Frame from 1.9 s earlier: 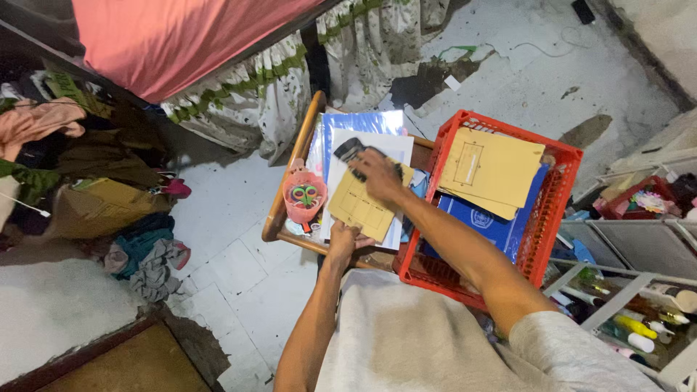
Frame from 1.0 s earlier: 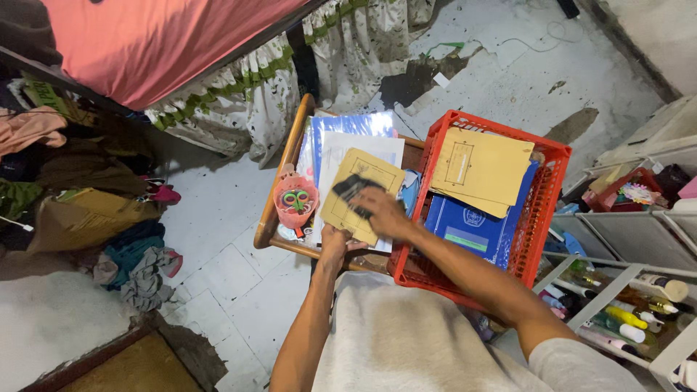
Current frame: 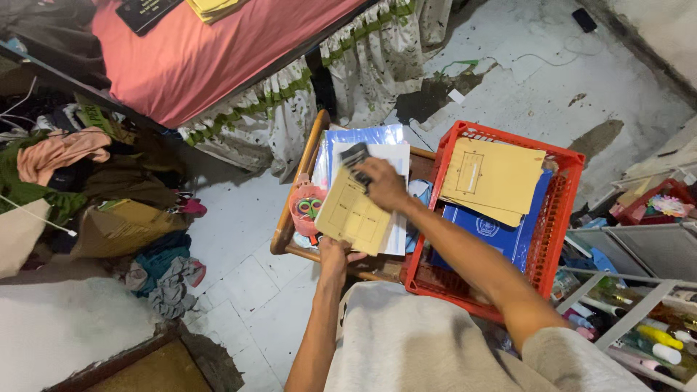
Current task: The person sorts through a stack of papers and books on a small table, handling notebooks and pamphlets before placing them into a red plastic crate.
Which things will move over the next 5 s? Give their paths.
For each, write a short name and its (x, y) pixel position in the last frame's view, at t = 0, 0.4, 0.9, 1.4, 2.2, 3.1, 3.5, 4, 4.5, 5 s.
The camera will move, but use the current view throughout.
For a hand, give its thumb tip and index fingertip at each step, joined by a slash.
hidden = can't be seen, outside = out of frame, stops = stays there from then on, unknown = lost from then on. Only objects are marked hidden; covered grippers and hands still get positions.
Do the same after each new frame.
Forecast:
yellow paper booklet: (356, 210) (283, 194) (402, 236) (501, 179) (484, 171) stops
dark plaid cloth: (356, 160) (378, 172) (408, 174) (408, 174) (370, 176) (376, 152) (365, 160) (365, 182) stops
white printed sheet: (376, 191) (376, 191) (376, 191) (376, 191) (360, 194) (329, 198) (262, 174) (451, 136) outside outside
left hand: (349, 241)/(348, 223) (296, 238)/(291, 226) (369, 234)/(371, 217) (359, 231)/(369, 217) (331, 244)/(314, 241) (295, 254)/(292, 245) (247, 252)/(243, 240) (402, 223)/(395, 212) (479, 271)/(489, 260) (420, 250)/(429, 243)
right hand: (372, 184)/(357, 167) (377, 183)/(373, 166) (453, 223)/(444, 192) (544, 172)/(547, 161) (378, 199)/(372, 166) (379, 165)/(368, 146) (357, 188)/(357, 168) (444, 225)/(442, 208) outside outside

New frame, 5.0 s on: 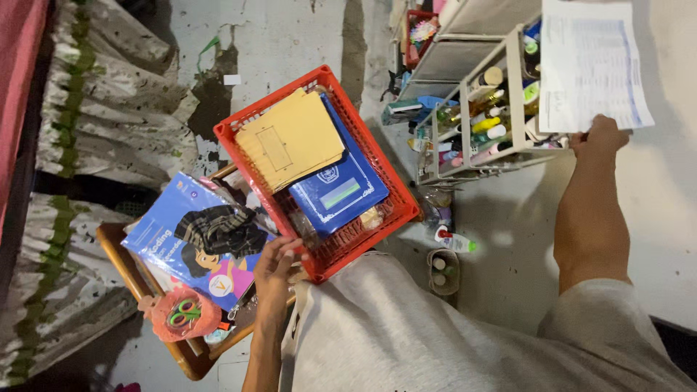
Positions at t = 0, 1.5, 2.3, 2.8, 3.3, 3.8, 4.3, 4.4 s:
dark plaid cloth: (222, 231) (199, 232) (216, 255) (223, 246) (198, 270) (144, 224) (154, 200) (171, 209)
white printed sheet: (591, 65) (494, 148) (494, 148) (494, 148) hidden hidden hidden hidden
left hand: (288, 255)/(290, 241) (227, 296)/(218, 300) (231, 282)/(238, 286) (230, 286)/(216, 281) (239, 286)/(221, 278) (234, 285)/(210, 276) stops
right hand: (598, 116)/(603, 117) (230, 251)/(194, 255) (252, 265)/(213, 272) (204, 250)/(209, 248) (223, 284)/(192, 283) (170, 233)/(136, 232) (180, 212)/(147, 204) (204, 224)/(171, 220)

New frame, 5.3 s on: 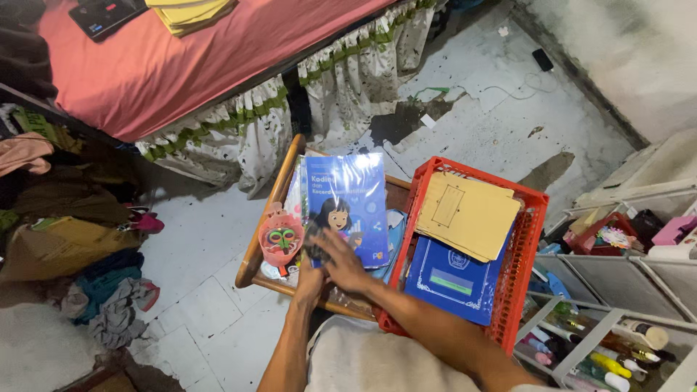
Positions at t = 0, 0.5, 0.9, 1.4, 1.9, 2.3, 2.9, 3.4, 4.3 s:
dark plaid cloth: (317, 241) (314, 180) (349, 191) (306, 232) (349, 206) (391, 206) (344, 219) (320, 235) (321, 185)
blue Koding textbook: (347, 210) (340, 211) (338, 212) (340, 216) (334, 215) (340, 189) (337, 213) (337, 207) (347, 210)
left hand: (326, 269)/(322, 240) (320, 259)/(317, 242) (321, 264)/(317, 242) (323, 274)/(318, 246) (308, 248)/(306, 233) (329, 255)/(325, 234) (333, 275)/(329, 254) (321, 259)/(311, 245) (332, 260)/(329, 242)
right hand: (325, 259)/(313, 234) (333, 204)/(313, 187) (355, 218)/(346, 194) (326, 252)/(306, 229) (355, 213)/(347, 197) (406, 188)/(397, 185) (354, 229)/(346, 211) (341, 249)/(324, 232) (336, 198)/(320, 182)

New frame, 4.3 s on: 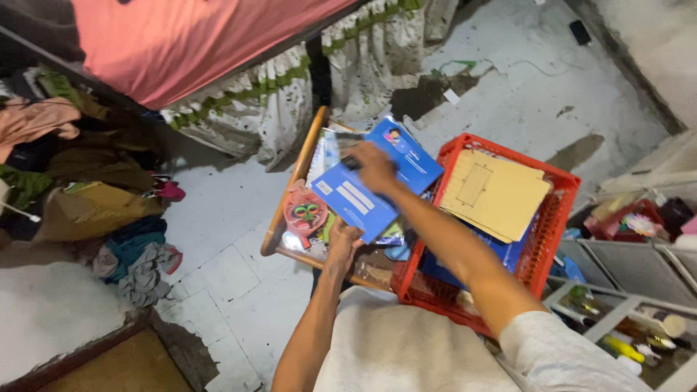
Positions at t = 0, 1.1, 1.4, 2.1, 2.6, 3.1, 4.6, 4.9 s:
dark plaid cloth: (352, 152) (408, 193) (400, 194) (401, 196) (401, 197) (401, 197) hidden hidden
blue Koding textbook: (378, 180) (305, 169) (295, 173) (388, 196) (359, 205) stops
left hand: (359, 229)/(356, 212) (308, 224)/(300, 209) (301, 230)/(295, 218) (368, 267)/(377, 238) (390, 223)/(367, 190) (367, 213)/(372, 206) (308, 217)/(290, 189) (317, 216)/(313, 217)
right hand: (363, 167)/(348, 150) (405, 195)/(410, 176) (381, 195)/(386, 180) (408, 178)/(393, 181) (385, 203)/(373, 192) (379, 212)/(381, 195) (339, 245)/(337, 216) (326, 247)/(338, 207)

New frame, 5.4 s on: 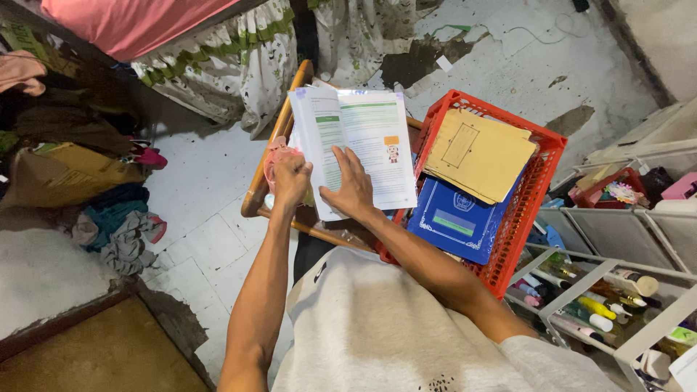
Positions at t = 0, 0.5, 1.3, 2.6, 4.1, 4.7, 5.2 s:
blue Koding textbook: (351, 154) (354, 154) (352, 153) (329, 150) stops
left hand: (310, 165)/(299, 173) (320, 170)/(315, 170) (324, 168)/(319, 173) (269, 165)/(268, 161) (297, 165)/(295, 152) (314, 166)/(313, 162) (299, 170)/(285, 143)
right hand: (321, 190)/(337, 146) (326, 190)/(342, 146) (331, 187)/(343, 145) (393, 159)/(401, 125) (393, 160)/(402, 125) (330, 199)/(326, 170) (382, 158)/(396, 132)

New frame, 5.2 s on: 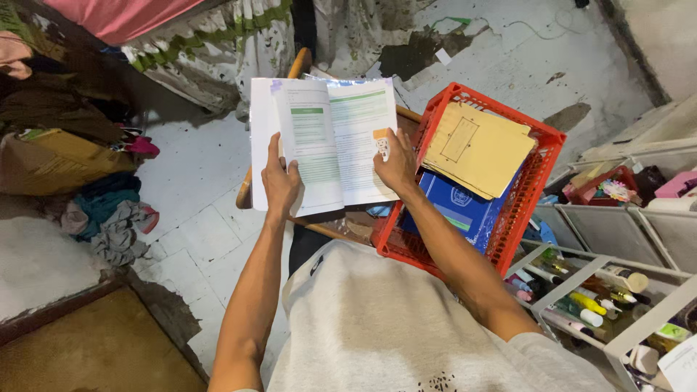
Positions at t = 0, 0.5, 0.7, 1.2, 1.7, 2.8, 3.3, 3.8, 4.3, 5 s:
left hand: (293, 166)/(280, 138) (289, 164)/(280, 134) (289, 163)/(280, 133) (288, 163)/(291, 147) (289, 153)/(295, 162) (278, 161)/(274, 153) (277, 164)/(268, 141) (282, 166)/(289, 160) (287, 161)/(286, 162) (271, 161)/(269, 156)
right hand: (378, 155)/(392, 128) (376, 156)/(389, 127) (375, 157)/(388, 128) (379, 135)/(374, 122) (323, 164)/(312, 159) (384, 156)/(405, 134) (379, 157)/(401, 132) (344, 167)/(339, 157) (321, 195)/(316, 181) (384, 153)/(403, 131)

